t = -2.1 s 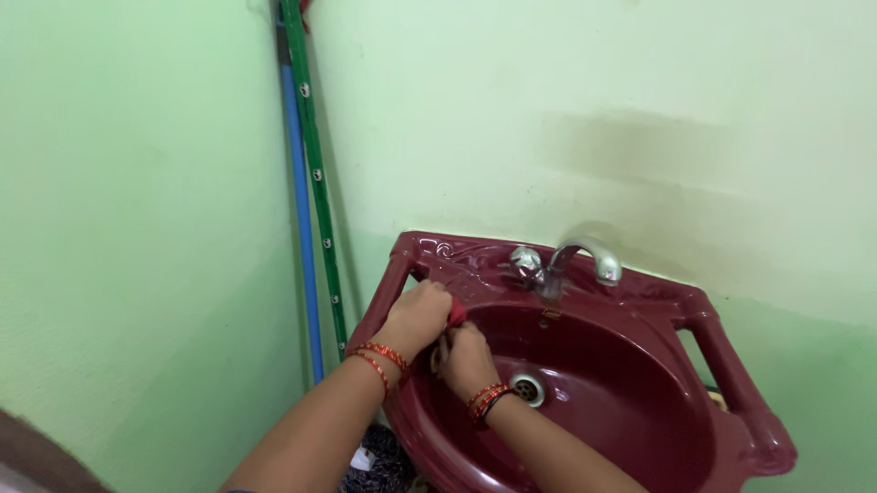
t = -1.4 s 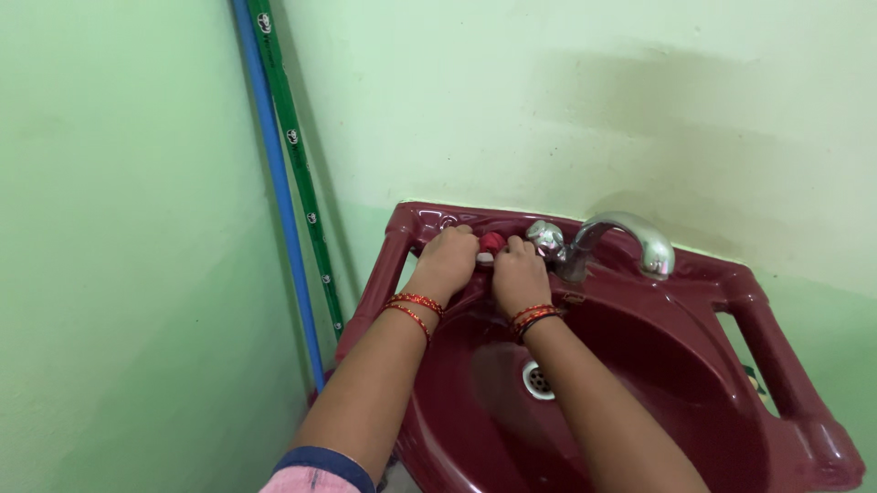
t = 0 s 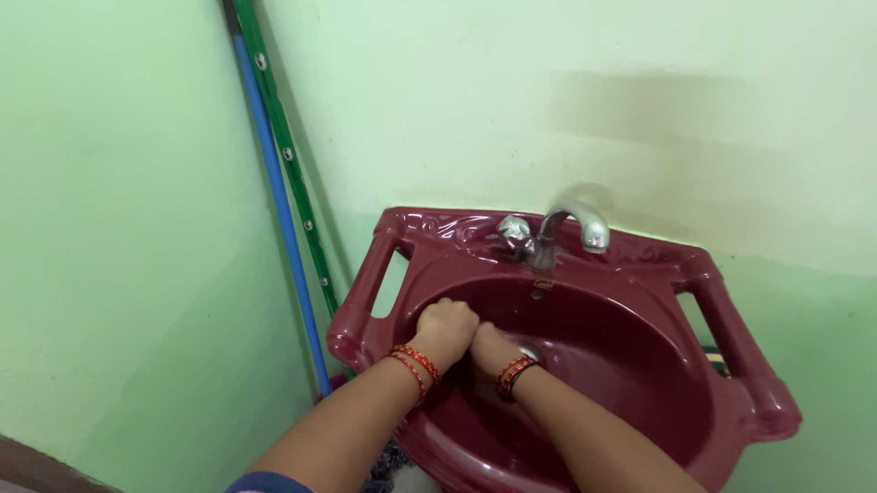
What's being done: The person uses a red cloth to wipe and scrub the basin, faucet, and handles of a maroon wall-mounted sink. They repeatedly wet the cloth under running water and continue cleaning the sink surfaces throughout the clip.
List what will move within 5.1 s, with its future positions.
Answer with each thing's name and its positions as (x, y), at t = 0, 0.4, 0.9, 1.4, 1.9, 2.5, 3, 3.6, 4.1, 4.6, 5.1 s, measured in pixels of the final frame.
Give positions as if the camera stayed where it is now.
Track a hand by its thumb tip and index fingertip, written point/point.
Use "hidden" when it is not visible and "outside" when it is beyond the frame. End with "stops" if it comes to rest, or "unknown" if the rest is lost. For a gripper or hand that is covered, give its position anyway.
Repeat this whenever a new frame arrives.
red patterned cloth: hidden hidden (528, 364) (555, 380) (555, 343) (580, 430) (451, 402) (558, 279) (587, 259) (576, 279) (577, 283)
left hand: (457, 335)/(458, 330) (525, 303)/(523, 301) (506, 338)/(502, 332) (559, 375)/(554, 362) (534, 348)/(540, 342) (550, 447)/(546, 422) (417, 373)/(422, 362) (529, 279)/(537, 267) (535, 223)/(529, 187) (531, 248)/(540, 199) (539, 256)/(538, 213)
right hand: (467, 360)/(466, 351) (544, 301)/(543, 307) (537, 367)/(536, 347) (581, 364)/(579, 347) (579, 342)/(575, 332) (609, 432)/(620, 428) (466, 437)/(482, 420) (561, 309)/(570, 262) (577, 234)/(587, 214) (558, 239)/(546, 217) (572, 245)/(569, 238)

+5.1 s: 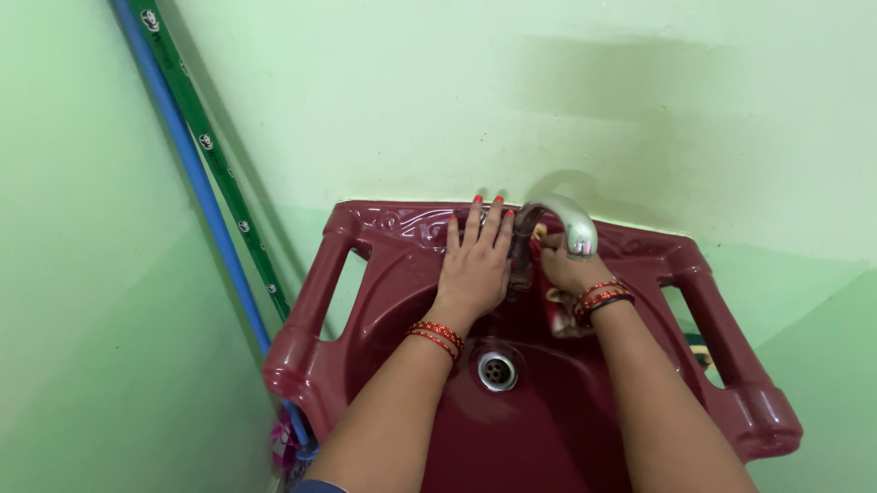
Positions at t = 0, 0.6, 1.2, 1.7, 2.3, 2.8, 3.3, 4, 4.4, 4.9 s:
red patterned cloth: (551, 288) (541, 267) (558, 301) (575, 314) (494, 315) (478, 264) (476, 259) (505, 270) (505, 264) (518, 270)
left hand: (509, 262)/(508, 213) (500, 265)/(504, 217) (507, 270)/(507, 219) (494, 241)/(474, 205) (474, 220)/(459, 235) (478, 255)/(451, 243) (458, 235)/(449, 234) (493, 282)/(483, 268) (489, 268)/(477, 264) (510, 297)/(498, 286)
right hand: (546, 247)/(541, 237) (540, 262)/(535, 231) (539, 260)/(539, 260) (540, 254)/(540, 251) (494, 296)/(489, 264) (469, 308)/(469, 269) (488, 293)/(484, 284) (523, 298)/(519, 293) (511, 285)/(509, 279) (522, 289)/(530, 297)

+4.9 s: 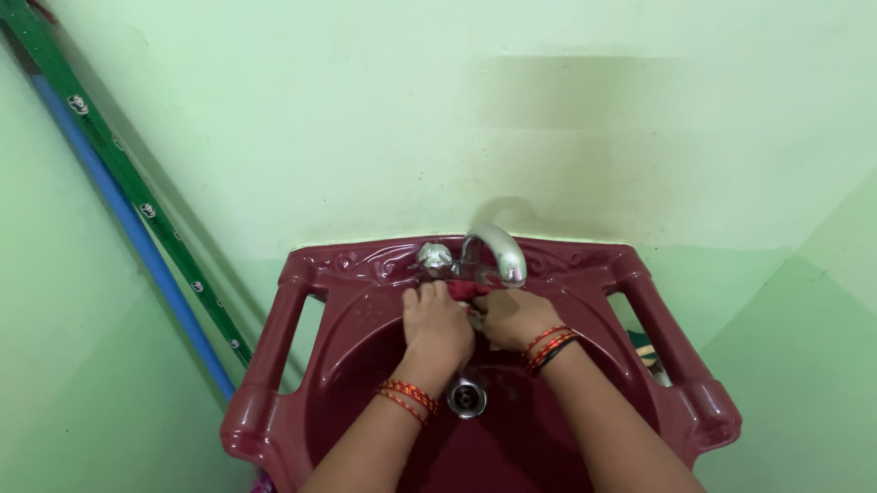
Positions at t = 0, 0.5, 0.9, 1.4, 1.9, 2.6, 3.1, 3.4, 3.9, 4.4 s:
red patterned cloth: (465, 293) (473, 296) (509, 293) (515, 307) (540, 283) (544, 293) (539, 294) (516, 308) (503, 326) (468, 308)
left hand: (460, 321)/(449, 310) (468, 308)/(447, 307) (494, 319)/(486, 304) (425, 292)/(422, 294) (482, 303)/(471, 308) (445, 288)/(416, 243) (441, 289)/(410, 238) (444, 304)/(410, 242) (415, 269)/(405, 273) (398, 254)/(370, 266)
right hand: (468, 312)/(480, 318) (478, 324)/(482, 309) (534, 300)/(530, 280) (456, 300)/(448, 289) (542, 277)/(550, 270) (495, 266)/(496, 249) (480, 262)/(476, 257) (478, 262)/(479, 261) (433, 308)/(423, 298) (415, 323)/(398, 300)

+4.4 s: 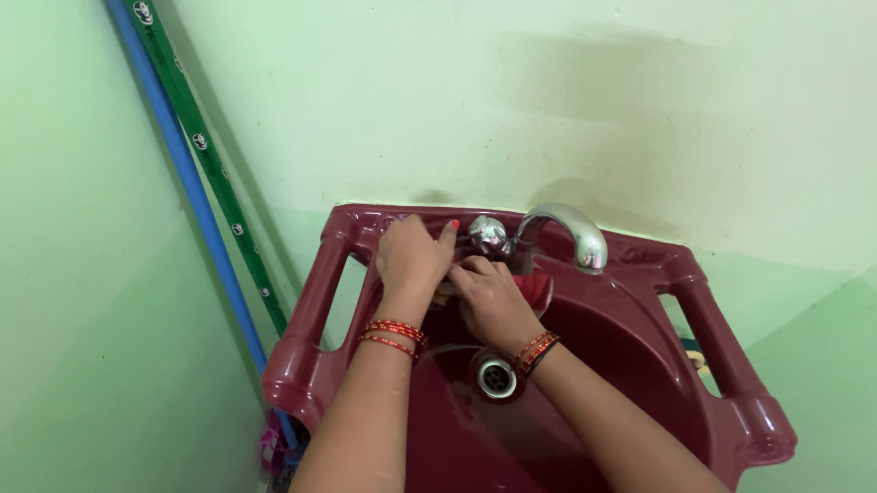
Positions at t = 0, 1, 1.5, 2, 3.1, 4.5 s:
red patterned cloth: (521, 289) (466, 262) (489, 278) (506, 307) (531, 271) (446, 252)
left hand: (454, 224)/(420, 233) (442, 240)/(430, 222) (490, 267)/(481, 265) (499, 281)/(481, 257) (500, 290)/(488, 272) (429, 274)/(416, 263)
right hand: (464, 298)/(449, 271) (483, 304)/(473, 265) (478, 322)/(487, 297) (507, 309)/(538, 317) (561, 263)/(570, 247) (431, 293)/(474, 251)

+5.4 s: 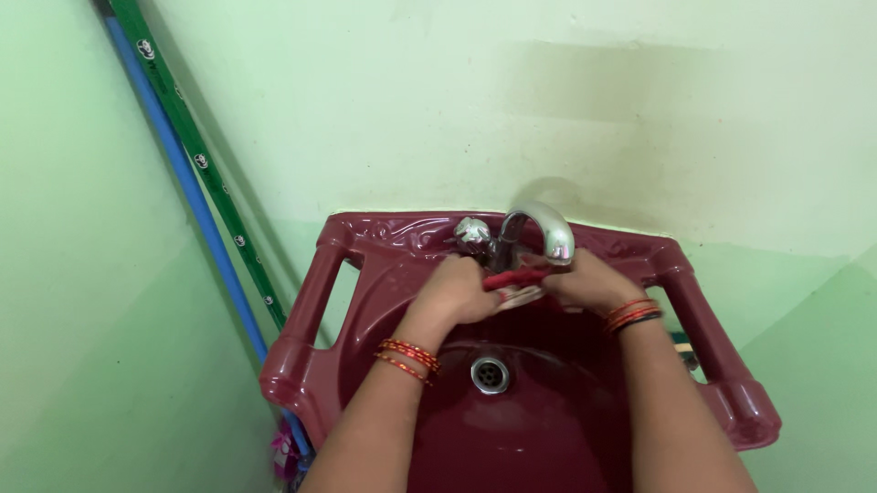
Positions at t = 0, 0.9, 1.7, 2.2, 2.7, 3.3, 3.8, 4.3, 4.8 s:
red patterned cloth: (515, 283) (536, 265) (528, 269) (524, 258) (519, 206) (549, 216) (505, 236) (508, 239) (543, 212)
left hand: (497, 298)/(473, 289) (493, 244)/(501, 208) (481, 257)/(492, 212) (489, 254)/(500, 198) (500, 243)/(510, 187) (515, 235)/(522, 208) (495, 241)/(491, 215) (500, 253)/(499, 235) (529, 242)/(524, 237)
right hand: (544, 292)/(520, 272) (527, 240)/(520, 219) (524, 237)/(512, 223) (527, 241)/(517, 215) (535, 216)/(520, 207) (585, 242)/(567, 199) (526, 250)/(521, 221) (528, 249)/(526, 228) (575, 228)/(568, 211)

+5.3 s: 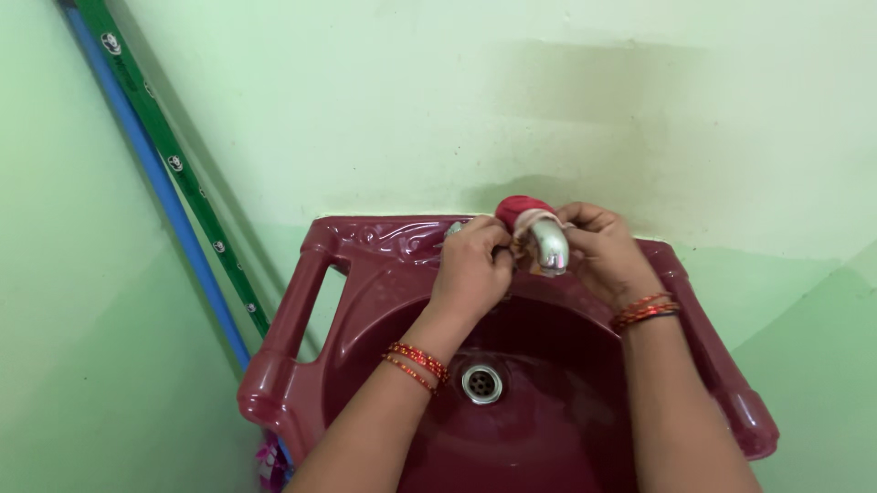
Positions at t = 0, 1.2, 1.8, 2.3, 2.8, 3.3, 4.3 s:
red patterned cloth: (525, 218) (537, 221) (522, 215) (509, 249) (526, 211) (509, 225) (545, 219)
left hand: (506, 252)/(510, 246) (521, 249)/(519, 253) (511, 228)/(512, 203) (496, 243)/(487, 230) (516, 240)/(520, 211) (492, 244)/(497, 222) (534, 250)/(528, 234)
right hand: (556, 229)/(554, 224) (567, 225)/(550, 212) (556, 211)/(539, 206) (516, 236)/(512, 226) (569, 202)/(549, 204) (537, 211)/(520, 204) (579, 212)/(571, 207)

